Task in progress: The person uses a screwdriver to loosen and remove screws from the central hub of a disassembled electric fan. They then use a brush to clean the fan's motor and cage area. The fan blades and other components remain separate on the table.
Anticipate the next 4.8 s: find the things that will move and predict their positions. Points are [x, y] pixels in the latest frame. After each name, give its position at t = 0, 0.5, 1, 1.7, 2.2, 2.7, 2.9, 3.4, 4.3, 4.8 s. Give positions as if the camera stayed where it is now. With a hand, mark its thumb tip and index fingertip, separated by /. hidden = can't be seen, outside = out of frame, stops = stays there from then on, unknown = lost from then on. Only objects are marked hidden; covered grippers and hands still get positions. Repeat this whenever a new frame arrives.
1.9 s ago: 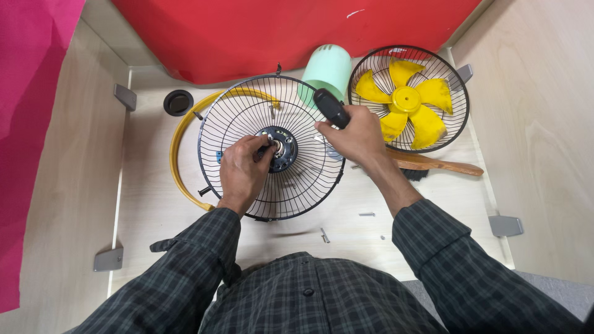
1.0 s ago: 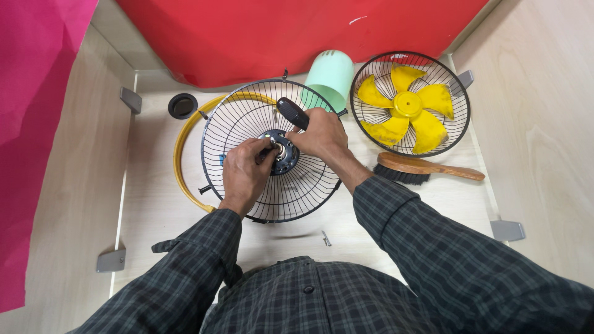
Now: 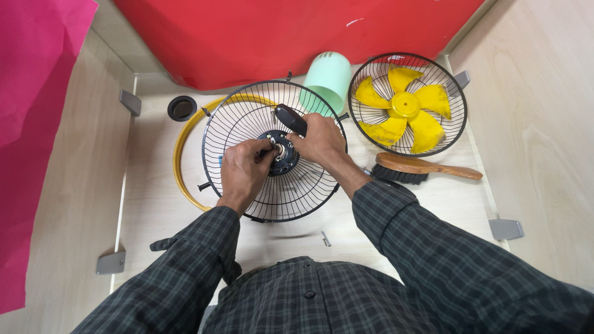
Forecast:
black-handled Phillips screwdriver: [301, 127] [305, 126] [355, 113] [349, 133] [351, 135] [352, 135] [352, 138] [343, 152] stops
right hand: [290, 139]/[300, 132] [292, 143]/[305, 139] [322, 127]/[350, 122] [329, 130]/[337, 124] [330, 132]/[337, 127] [330, 127]/[337, 129] [326, 125]/[331, 132] [320, 151]/[328, 148] [329, 145]/[329, 139] [331, 148]/[333, 143]

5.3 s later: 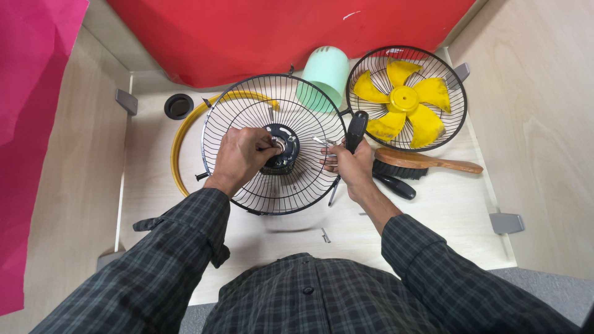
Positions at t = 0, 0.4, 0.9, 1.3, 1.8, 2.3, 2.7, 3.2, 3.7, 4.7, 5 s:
black wire fan cage with motor hub: [276, 146] [279, 148] [281, 150] [276, 150] [277, 149] [276, 146] [276, 147] [277, 148] [281, 145] [270, 133] [261, 132]
black-handled Phillips screwdriver: [349, 153] [352, 154] [354, 152] [347, 153] [350, 155] [348, 153] [348, 154] [350, 156] [358, 150] [374, 156] [389, 150]
left hand: [275, 151]/[272, 145] [268, 153]/[269, 136] [265, 153]/[272, 137] [275, 150]/[274, 143] [275, 149]/[276, 142] [276, 149]/[275, 142] [276, 151]/[273, 146] [265, 150]/[273, 138] [263, 154]/[271, 140] [266, 136]/[268, 132] [256, 135]/[256, 132]
right hand: [333, 148]/[336, 145] [337, 149]/[338, 147] [341, 140]/[336, 144] [338, 139]/[333, 143] [340, 144]/[337, 146] [339, 141]/[339, 141] [338, 143]/[337, 144] [335, 143]/[332, 146] [341, 135]/[339, 139] [351, 152]/[362, 150] [366, 143]/[375, 141]

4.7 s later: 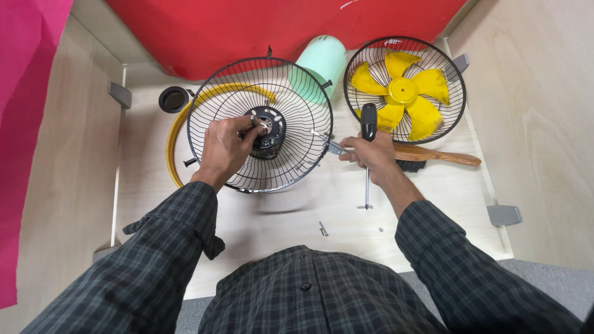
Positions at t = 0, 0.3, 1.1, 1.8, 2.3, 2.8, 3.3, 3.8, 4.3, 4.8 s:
black-handled Phillips screwdriver: [368, 148] [383, 143] [344, 143] [359, 171] [368, 186] [351, 183] [347, 183] [392, 168] [382, 196] [383, 180]
long silver screw: [365, 207] [365, 207] [365, 207] [365, 207] [362, 209] [340, 197] [324, 186] [320, 188] [320, 188] hidden
long silver screw: [323, 228] [323, 228] [323, 228] [323, 228] [323, 228] [328, 225] [307, 187] [306, 187] [304, 186] hidden
left hand: [258, 128]/[260, 125] [248, 127]/[248, 124] [182, 155]/[179, 146] [264, 192]/[258, 181] [310, 232]/[310, 209] [318, 229]/[322, 223] [304, 194]/[301, 189] [300, 203]/[298, 196] [299, 204]/[299, 196] [329, 213]/[330, 207]
right hand: [345, 144]/[356, 142] [360, 136]/[369, 133] [326, 116]/[326, 128] [336, 167]/[347, 168] [361, 210]/[369, 195] [342, 200]/[347, 191] [326, 189]/[334, 183] [379, 191]/[386, 183] [373, 222]/[378, 205] [368, 199]/[377, 192]

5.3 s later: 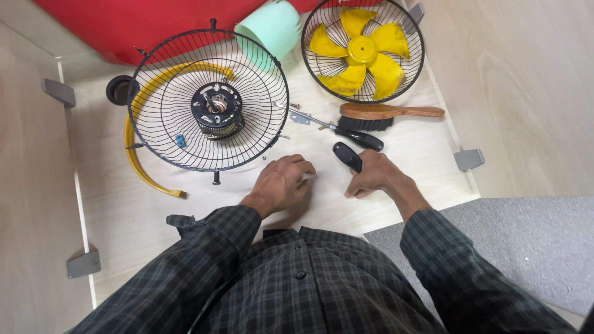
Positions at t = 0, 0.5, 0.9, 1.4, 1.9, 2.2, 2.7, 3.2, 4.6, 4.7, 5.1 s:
black wire fan cage with motor hub: [212, 102] [212, 102] [212, 102] [212, 102] [191, 98] [196, 97] [199, 100] [196, 99] [213, 111] [214, 112] [220, 111]
black-handled Phillips screwdriver: [360, 168] [327, 157] [312, 150] [305, 146] [295, 115] [288, 114] [292, 115] [287, 120] [300, 120] [300, 119] [307, 118]
left hand: [307, 184]/[309, 176] [291, 180]/[295, 170] [285, 176]/[288, 155] [280, 177]/[280, 150] [246, 180]/[243, 167] [185, 170]/[195, 168] [147, 98]/[146, 101] [208, 102]/[201, 104] [229, 107]/[211, 91] [229, 111]/[200, 86] [171, 105]/[165, 85]
right hand: [349, 195]/[358, 180] [310, 172]/[320, 160] [294, 163]/[301, 154] [287, 152]/[293, 147] [262, 100]/[269, 107] [264, 108]/[264, 106] [270, 108]/[267, 108] [257, 117]/[258, 107] [283, 112]/[275, 110] [283, 110]/[276, 109] [290, 109]/[287, 109]

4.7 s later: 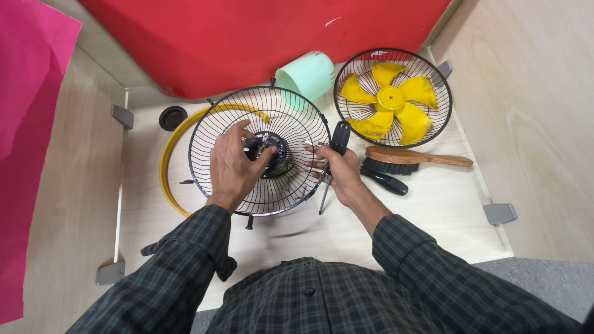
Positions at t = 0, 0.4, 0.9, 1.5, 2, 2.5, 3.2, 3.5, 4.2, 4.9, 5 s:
black wire fan cage with motor hub: [263, 151] [268, 150] [272, 150] [271, 149] [271, 149] [272, 147] [273, 145] [270, 147] [275, 154] stops
black-handled Phillips screwdriver: [334, 162] [340, 162] [349, 164] [355, 172] [346, 176] [339, 183] [344, 177] [341, 168] [345, 175] stops
left hand: [272, 150]/[250, 126] [223, 140]/[221, 124] [208, 167]/[204, 157] [208, 170]/[203, 166] [246, 194]/[237, 186] [299, 210]/[296, 196] [236, 180]/[237, 180] [200, 163]/[212, 162] [242, 142]/[238, 120] [271, 156]/[269, 146] [271, 156]/[269, 146]
right hand: [320, 153]/[312, 151] [325, 152]/[323, 152] [349, 129]/[335, 146] [350, 148]/[350, 161] [321, 168]/[324, 169] [319, 174]/[329, 173] [346, 150]/[331, 150] [327, 145]/[318, 151] [334, 166]/[338, 169] [329, 158]/[321, 164] [329, 161]/[322, 166]

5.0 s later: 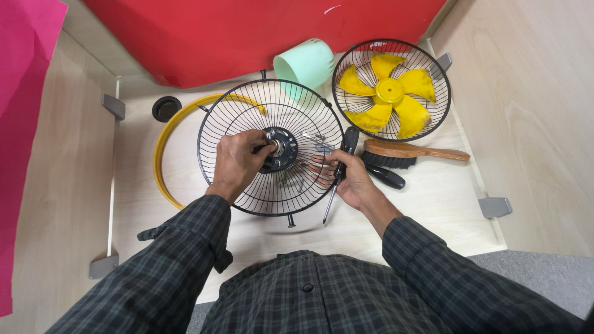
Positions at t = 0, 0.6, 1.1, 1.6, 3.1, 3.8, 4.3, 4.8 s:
black-handled Phillips screwdriver: [341, 170] [340, 164] [337, 161] stops
left hand: [270, 148]/[268, 137] [268, 148]/[264, 138] [267, 149]/[264, 140] [269, 147]/[265, 138] [265, 153]/[259, 142] stops
right hand: [329, 153]/[322, 159] [329, 154]/[325, 154] [321, 155]/[328, 146] stops

